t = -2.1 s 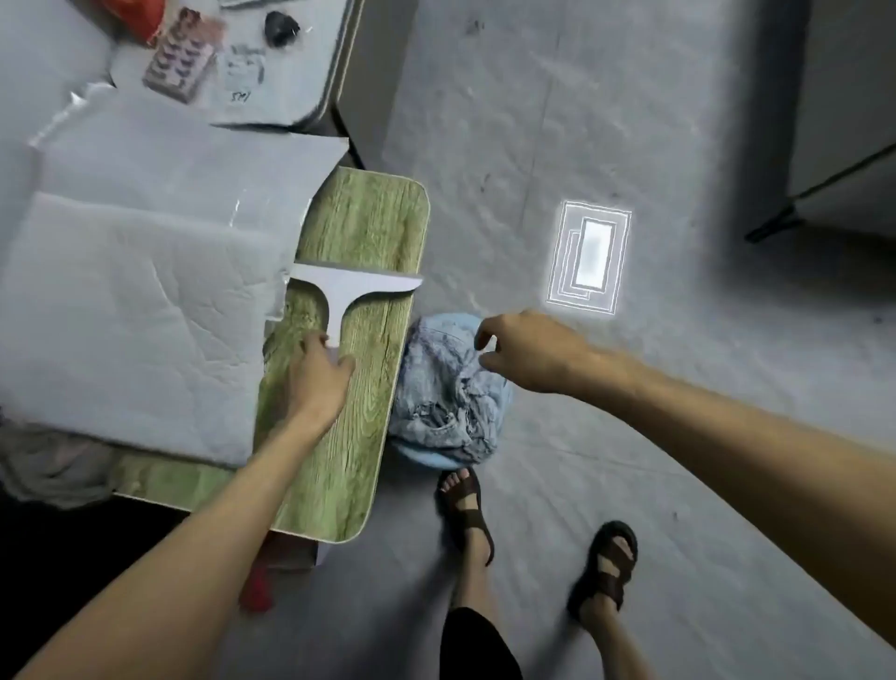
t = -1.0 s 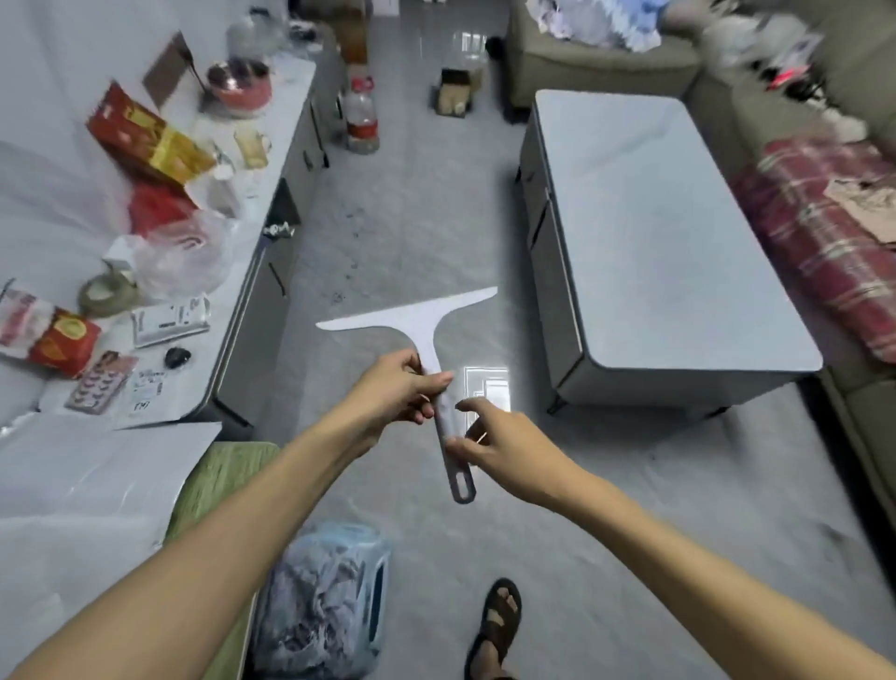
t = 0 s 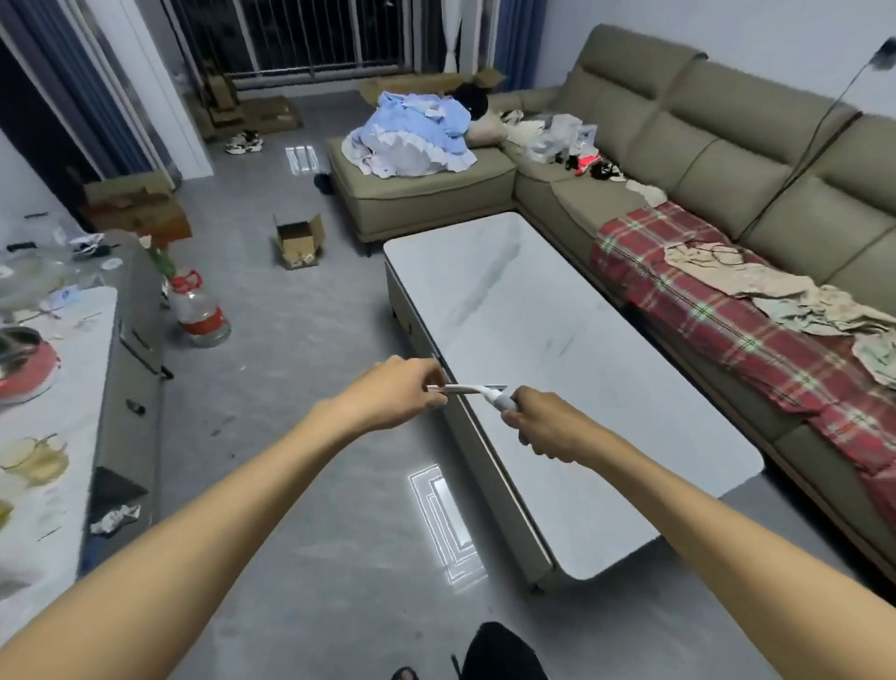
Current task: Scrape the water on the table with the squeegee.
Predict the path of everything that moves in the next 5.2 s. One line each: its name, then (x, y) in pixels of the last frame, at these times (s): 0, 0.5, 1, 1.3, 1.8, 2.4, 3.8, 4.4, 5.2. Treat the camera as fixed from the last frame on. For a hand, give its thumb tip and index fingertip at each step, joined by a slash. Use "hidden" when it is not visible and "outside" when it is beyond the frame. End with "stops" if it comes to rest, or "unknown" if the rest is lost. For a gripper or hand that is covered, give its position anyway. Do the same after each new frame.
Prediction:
white squeegee: (493, 395) (437, 247) (431, 176) (453, 154) (490, 181) (517, 196) (500, 222) (495, 205) (446, 205)
left hand: (443, 391)/(440, 390) (384, 229)/(399, 234) (389, 163)/(394, 168) (413, 144)/(411, 146) (446, 168)/(443, 165) (458, 221)/(467, 219) (458, 222)/(467, 223) (447, 217)/(453, 217) (435, 209)/(439, 210)
right hand: (502, 399)/(510, 417) (440, 246)/(447, 264) (437, 183)/(435, 180) (457, 163)/(456, 169) (488, 182)/(486, 187) (515, 202)/(514, 202) (494, 226)/(501, 226) (490, 210)/(496, 211) (453, 210)/(452, 208)

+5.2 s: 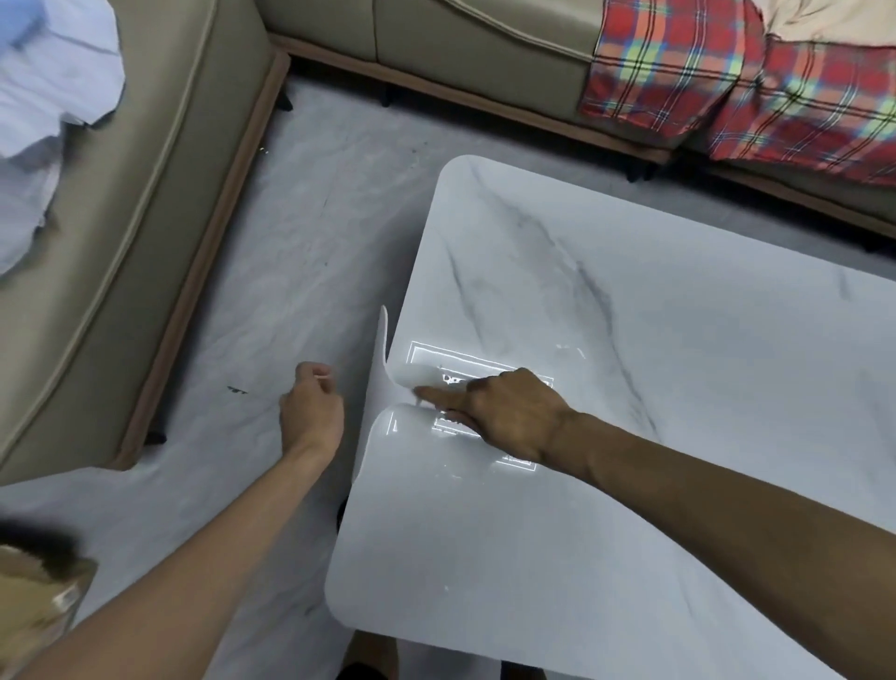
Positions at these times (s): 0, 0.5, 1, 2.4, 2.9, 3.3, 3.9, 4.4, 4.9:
white squeegee: (395, 394) (564, 415) (416, 488) (503, 591) (509, 629) (567, 656) (651, 594) (399, 662) (591, 524)
left hand: (327, 391)/(333, 373) (399, 436)/(397, 389) (375, 456)/(358, 418) (327, 557)/(324, 525) (380, 609)/(390, 566) (411, 586)/(415, 568) (411, 590)/(414, 570) (303, 582)/(302, 582) (423, 578)/(416, 540)
right hand: (450, 406)/(420, 385) (629, 438)/(594, 405) (478, 488)/(444, 469) (552, 617)/(519, 575) (598, 655)/(540, 596) (633, 653)/(588, 624) (709, 591)/(658, 566) (447, 628)/(415, 619) (656, 540)/(625, 511)

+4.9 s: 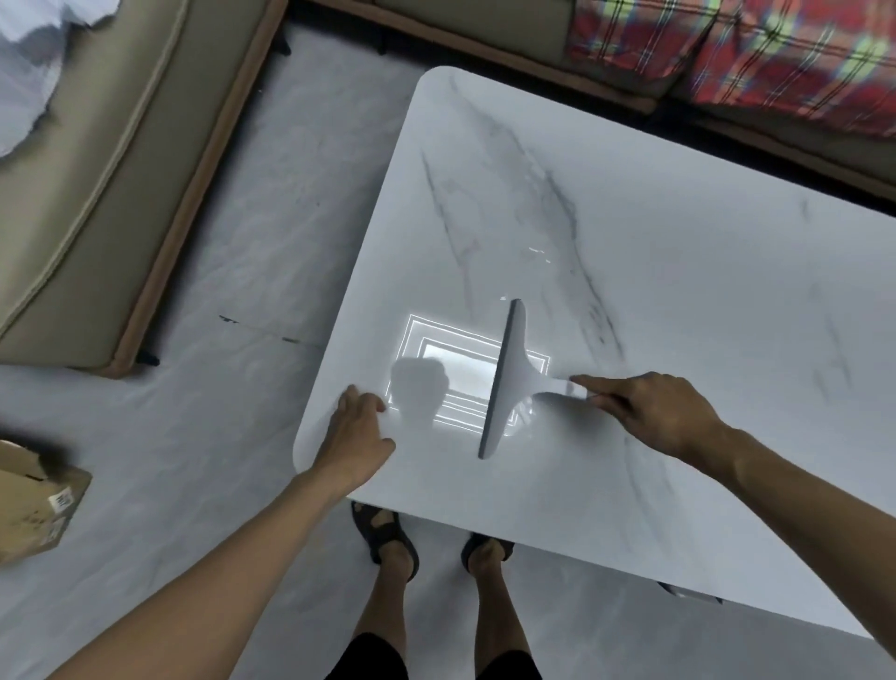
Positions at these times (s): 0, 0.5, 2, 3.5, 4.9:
white squeegee: (538, 384) (478, 458) (595, 427) (592, 119) (749, 145)
left hand: (383, 439)/(380, 409) (370, 434)/(387, 413) (416, 386)/(409, 364) (480, 269)/(473, 250) (518, 334)/(512, 312)
right hand: (593, 392)/(569, 373) (524, 466)/(509, 451) (654, 420)/(617, 413) (616, 157)/(607, 145) (749, 167)/(730, 182)

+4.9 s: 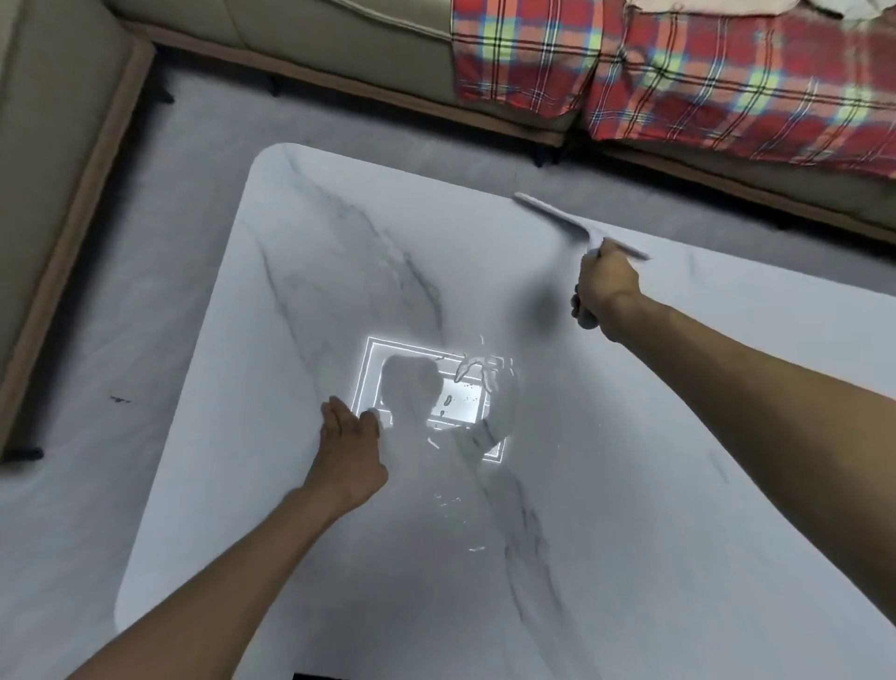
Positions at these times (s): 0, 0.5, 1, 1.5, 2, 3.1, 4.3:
white squeegee: (594, 236) (545, 344) (426, 325) (583, 383) (581, 285) (631, 358) (540, 578)
left hand: (367, 454)/(368, 422) (371, 449)/(361, 421) (361, 471)/(362, 442) (401, 500)/(398, 472) (399, 500)/(398, 474) (407, 502)/(398, 467) (362, 609)/(355, 601)
right hand: (597, 259)/(580, 276) (564, 371)/(552, 363) (463, 370)/(450, 336) (626, 416)/(609, 386) (596, 324)/(591, 313) (646, 392)/(633, 376) (608, 623)/(584, 571)

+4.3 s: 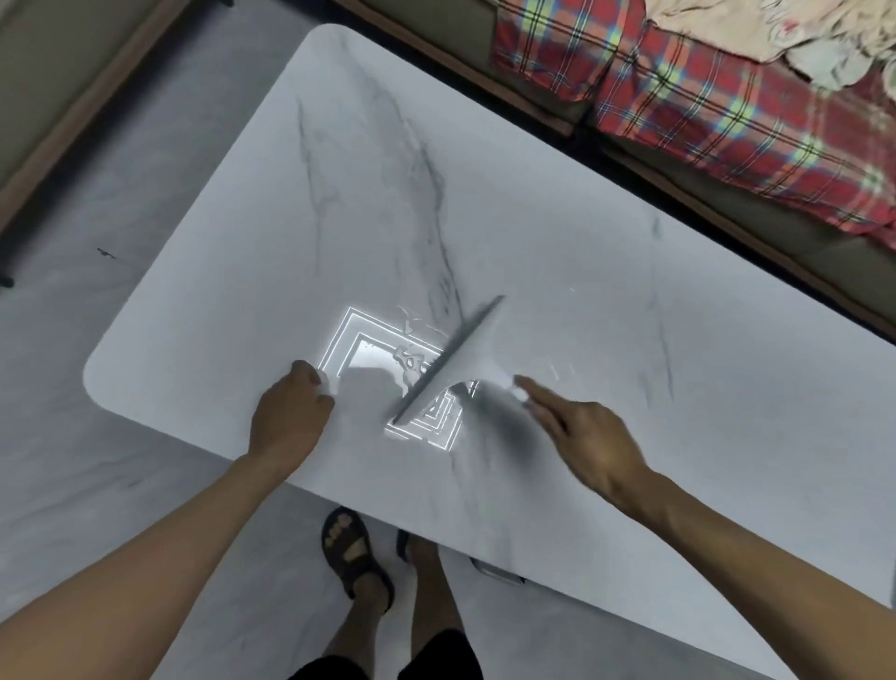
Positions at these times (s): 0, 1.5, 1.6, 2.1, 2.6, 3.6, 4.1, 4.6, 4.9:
white squeegee: (484, 370) (341, 481) (352, 485) (507, 498) (483, 524) (585, 523) (569, 556) (553, 422) (647, 422)
left hand: (323, 394)/(317, 388) (281, 441)/(285, 422) (289, 461)/(296, 440) (332, 479)/(336, 455) (384, 516)/(390, 486) (444, 520)/(424, 468) (420, 511)/(420, 486) (447, 506)/(454, 480) (508, 453)/(497, 472)
right hand: (532, 404)/(521, 373) (396, 478)/(375, 460) (402, 485)/(380, 468) (556, 519)/(526, 487) (533, 521)/(504, 502) (631, 512)/(598, 498) (603, 533)/(569, 522) (598, 416)/(573, 406) (698, 428)/(672, 414)

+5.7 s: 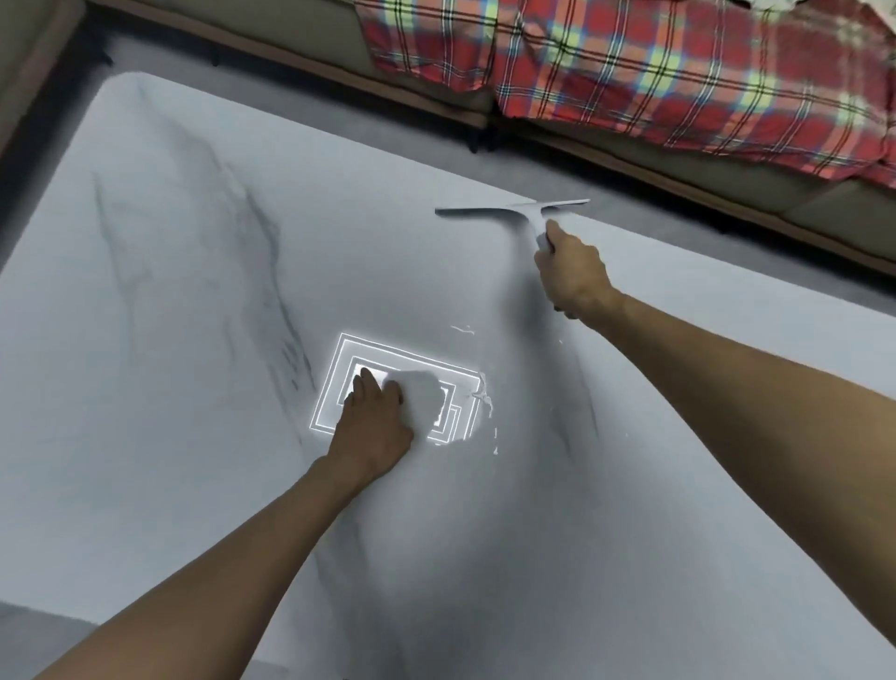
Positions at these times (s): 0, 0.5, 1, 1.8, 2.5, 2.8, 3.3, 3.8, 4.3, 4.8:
white squeegee: (533, 217) (602, 293) (612, 303) (570, 319) (489, 302) (578, 407) (553, 250) (464, 438) (667, 515) outside
left hand: (400, 424)/(390, 406) (408, 422)/(403, 383) (409, 421)/(402, 394) (423, 468)/(419, 434) (384, 494)/(381, 466) (420, 514)/(413, 483) (371, 542)/(361, 515) (381, 608)/(375, 584) (426, 645)/(426, 620) (321, 662)/(321, 640)
right hand: (550, 260)/(543, 251) (631, 330)/(626, 311) (630, 360)/(630, 321) (595, 384)/(587, 338) (518, 353)/(507, 311) (651, 470)/(618, 422) (558, 289)/(553, 272) (546, 482)/(506, 444) (747, 567)/(711, 520) outside

